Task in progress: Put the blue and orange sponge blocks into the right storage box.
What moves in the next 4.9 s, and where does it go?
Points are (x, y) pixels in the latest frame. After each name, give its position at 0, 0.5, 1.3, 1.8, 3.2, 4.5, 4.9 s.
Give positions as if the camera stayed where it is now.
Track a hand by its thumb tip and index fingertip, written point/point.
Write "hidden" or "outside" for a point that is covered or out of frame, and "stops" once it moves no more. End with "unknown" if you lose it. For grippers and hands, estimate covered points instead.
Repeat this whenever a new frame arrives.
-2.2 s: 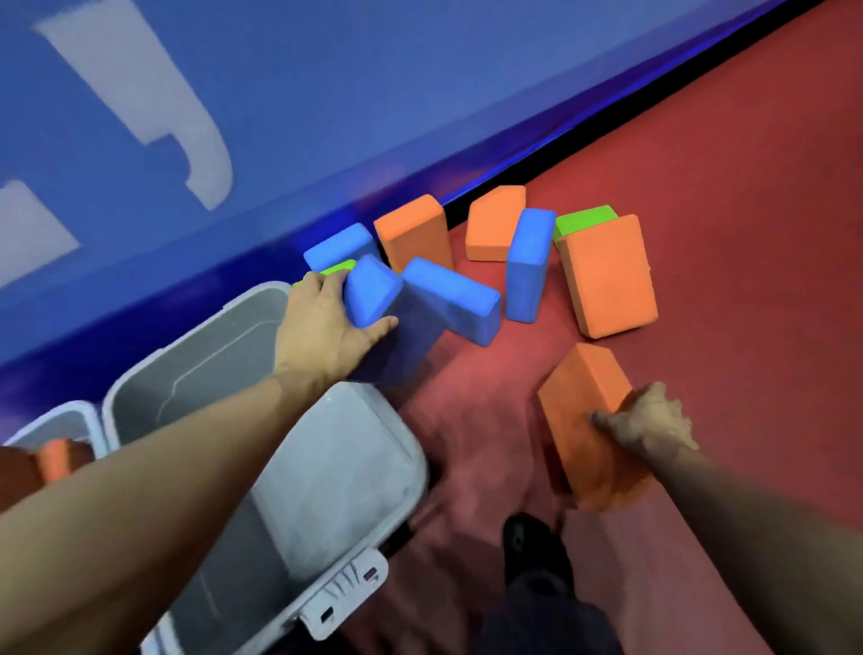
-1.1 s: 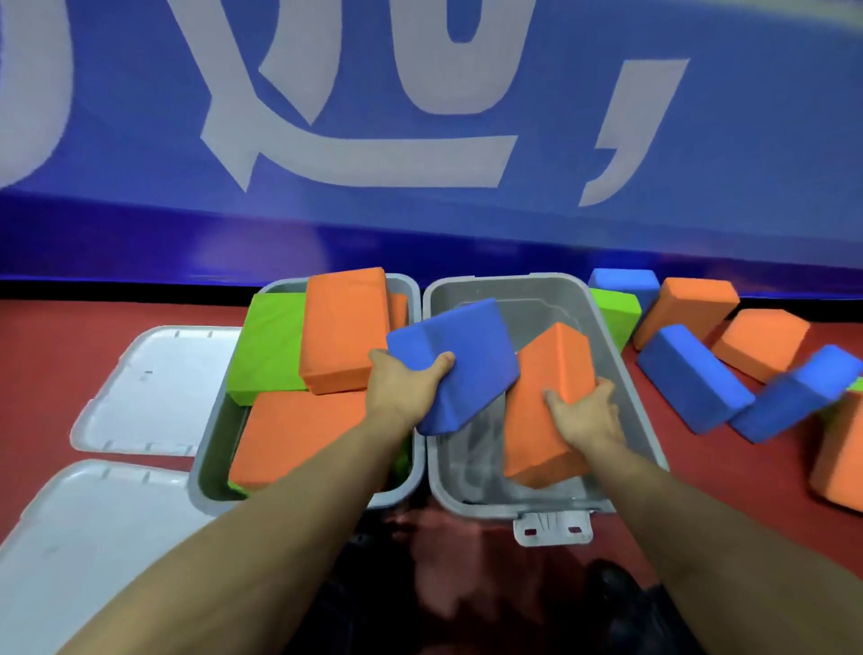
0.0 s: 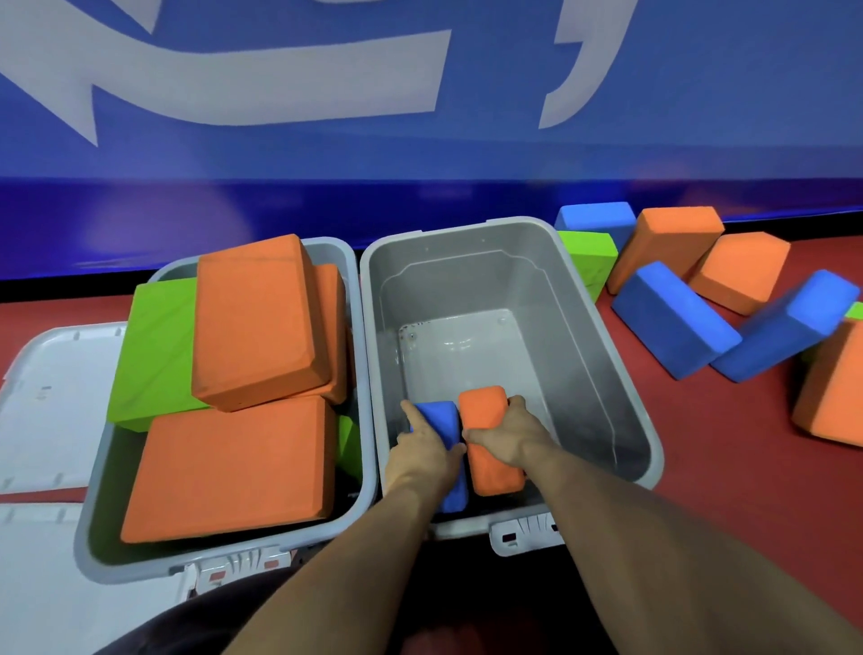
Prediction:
orange sponge block: (489, 440) (505, 392) (546, 407) stops
blue sponge block: (787, 325) (787, 325) (787, 325) (787, 325) (607, 204) (411, 323) (426, 356)
orange sponge block: (833, 384) (833, 384) (833, 384) (839, 374) (688, 305) (497, 259) (492, 324)
left hand: (460, 441)/(398, 401) (457, 447)/(414, 409) (727, 395)/(659, 340) (856, 339)/(801, 303) (663, 223)/(604, 169) (434, 331)/(398, 313) (447, 358)/(415, 342)
right hand: (463, 435)/(505, 413) (504, 408)/(533, 373) (728, 420)/(758, 384) outside (855, 264)/outside (499, 266)/(544, 262) (492, 329)/(507, 309)

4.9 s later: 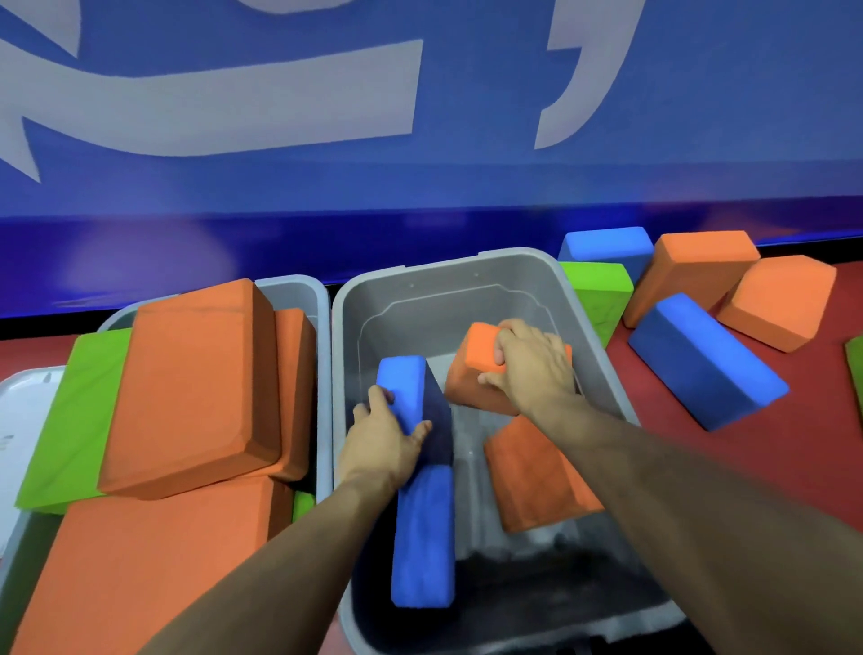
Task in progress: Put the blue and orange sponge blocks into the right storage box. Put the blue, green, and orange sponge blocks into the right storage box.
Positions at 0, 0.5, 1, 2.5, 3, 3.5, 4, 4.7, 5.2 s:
orange sponge block: (537, 474) (537, 474) (537, 474) (537, 474) (537, 474) (537, 474) (537, 474) (537, 474) (561, 459)
orange sponge block: (488, 367) (468, 370) (479, 372) stops
blue sponge block: (705, 359) (705, 359) (705, 359) (708, 374) (714, 375) (763, 385) (710, 304) (358, 375) (364, 317)
green sponge block: (855, 371) (855, 371) (855, 371) (855, 371) outside outside outside (508, 478) (469, 479)
left hand: (427, 421)/(391, 399) (440, 405)/(409, 392) (698, 401)/(643, 359) (747, 428)/(727, 363) (754, 429)/(737, 366) (807, 407)/(750, 371) (788, 310)/(668, 290) (376, 366)/(334, 365) (387, 342)/(341, 315)
right hand: (482, 383)/(499, 361) (494, 395)/(497, 366) (776, 434)/(789, 389) outside outside outside outside (493, 524)/(547, 412) (509, 450)/(522, 430)

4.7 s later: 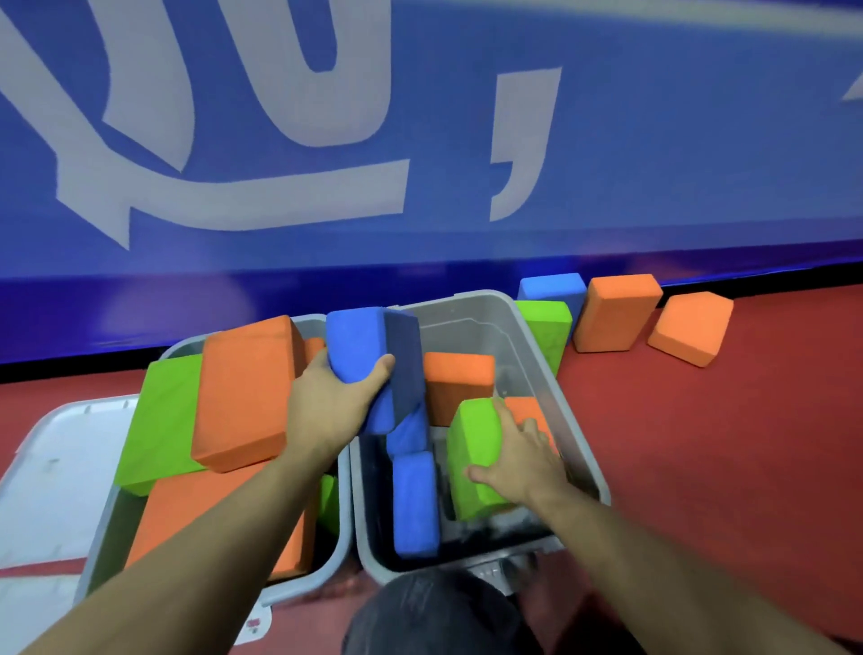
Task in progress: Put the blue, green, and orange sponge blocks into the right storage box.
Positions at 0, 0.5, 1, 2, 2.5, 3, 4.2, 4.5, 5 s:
orange sponge block: (531, 419) (519, 444) (516, 454) stops
blue sponge block: (376, 365) (376, 335) (432, 303) (467, 332) stops
green sponge block: (479, 456) (454, 473) stops
green sponge block: (545, 331) (545, 331) (545, 331) (545, 331) (544, 341) (553, 359) (501, 321) (420, 335) (361, 337)
blue sponge block: (553, 290) (553, 290) (553, 290) (553, 290) (544, 295) (552, 305) (662, 256) (590, 308) (541, 325)
left hand: (388, 355)/(361, 360) (391, 349)/(361, 334) (435, 309)/(424, 267) (519, 296)/(502, 289) (548, 346)/(523, 305) (571, 358)/(543, 331) (554, 360)/(499, 316) (460, 330)/(417, 345) (395, 347)/(337, 344)
right hand: (463, 469)/(498, 397) (476, 430)/(486, 418) (502, 356)/(507, 346) (564, 297)/(562, 287) (550, 306)/(562, 292) (560, 327)/(576, 299) (672, 261)/(700, 295) (609, 316)/(622, 348) (535, 344)/(592, 324)

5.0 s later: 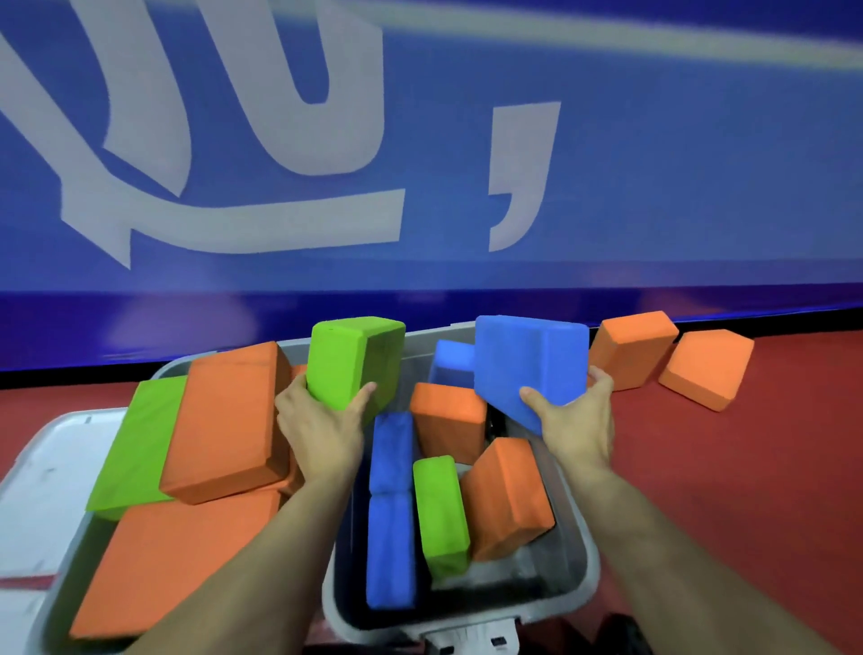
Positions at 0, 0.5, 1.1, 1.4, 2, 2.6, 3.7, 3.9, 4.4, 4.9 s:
green sponge block: (355, 362) (389, 363) (382, 372) (374, 371) stops
blue sponge block: (530, 367) (493, 363) (468, 379) (446, 423) (449, 454) stops
orange sponge block: (631, 348) (631, 348) (631, 348) (631, 348) (631, 348) (631, 348) (649, 351) (654, 342) (520, 369) (347, 432)
orange sponge block: (707, 367) (707, 367) (707, 367) (707, 367) (707, 367) (707, 367) (713, 385) (730, 392) (675, 424) (550, 421)
left hand: (372, 385)/(313, 378) (391, 380)/(358, 342) (372, 374)/(331, 349) (352, 387)/(324, 377) (537, 388)/(506, 367) (664, 338)/(642, 301) (665, 359)/(635, 329) (676, 337)/(630, 310) (532, 362)/(442, 335) (324, 436)/(262, 437)
right hand: (520, 389)/(585, 369) (493, 391)/(537, 354) (470, 442)/(508, 389) (460, 506)/(473, 466) (617, 455)/(632, 431) (714, 380)/(742, 386) (714, 395)/(742, 420) (732, 405)/(760, 436) (698, 473)/(752, 509) (563, 463)/(619, 469)

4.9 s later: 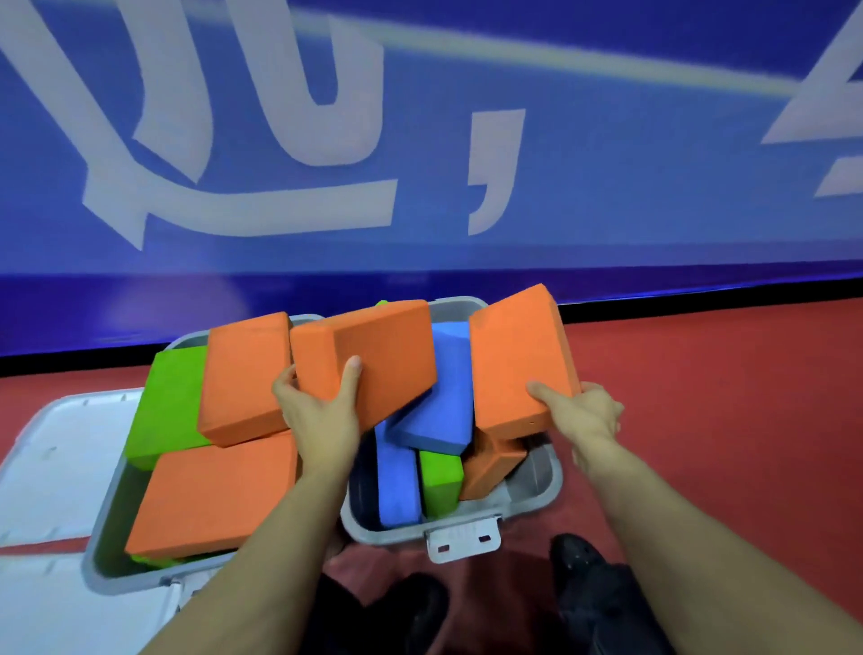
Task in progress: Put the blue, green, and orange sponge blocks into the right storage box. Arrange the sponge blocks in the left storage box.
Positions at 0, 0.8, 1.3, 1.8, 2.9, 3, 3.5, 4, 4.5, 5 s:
orange sponge block: (367, 362) (360, 363) (389, 374) (410, 396) stops
orange sponge block: (522, 361) (491, 356) (493, 377) (494, 393) (502, 393) stops
left hand: (358, 353)/(302, 364) (336, 360)/(305, 389) (379, 383)/(341, 390) (407, 426)/(369, 447) (389, 408)/(369, 386) (371, 414)/(351, 387) (254, 441)/(236, 410) (181, 470)/(164, 452) (157, 528)/(135, 521) (161, 507)/(158, 526)
right hand: (531, 382)/(574, 390) (473, 408)/(523, 370) (469, 419)/(494, 381) (467, 421)/(486, 400) (408, 402)/(416, 374) (390, 407)/(400, 372) (324, 426)/(333, 373) (231, 460)/(252, 411) (226, 496)/(260, 467) (228, 486)/(287, 478)

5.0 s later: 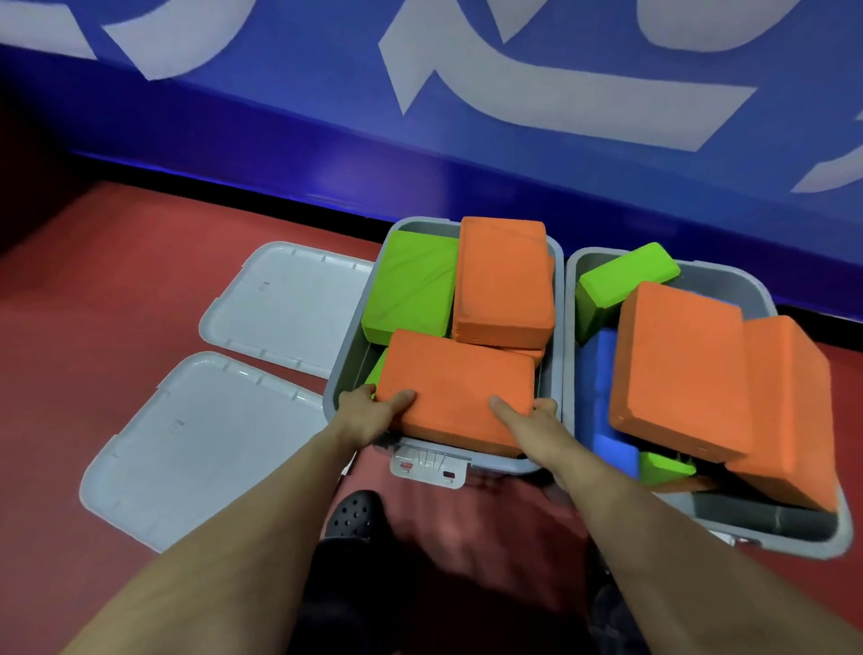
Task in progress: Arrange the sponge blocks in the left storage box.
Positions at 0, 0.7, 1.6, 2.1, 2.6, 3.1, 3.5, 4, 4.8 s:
large orange sponge block: (454, 390) (431, 340) (478, 249) (482, 256) stops
green sponge block: (376, 369) (376, 369) (379, 369) (384, 363) (390, 365) (393, 372) (401, 384) (412, 381) (412, 386)
blue sponge block: hidden (441, 406) (441, 406) (441, 406) (433, 399) (439, 410) (464, 410) (458, 422) (472, 426)
left hand: (419, 387)/(389, 397) (350, 313)/(356, 325) (398, 368)/(377, 351) (408, 389)/(379, 360) (407, 407)/(377, 374) (401, 404)/(375, 362) (391, 414)/(388, 355) (408, 420)/(394, 370) (409, 420)/(403, 371)
right hand: (488, 393)/(522, 404) (487, 334)/(493, 358) (508, 287)/(506, 291) (472, 367)/(490, 380) (428, 427)/(456, 386) (436, 427)/(449, 375) (468, 421)/(465, 364) (454, 441)/(461, 395) (461, 428)/(474, 400)

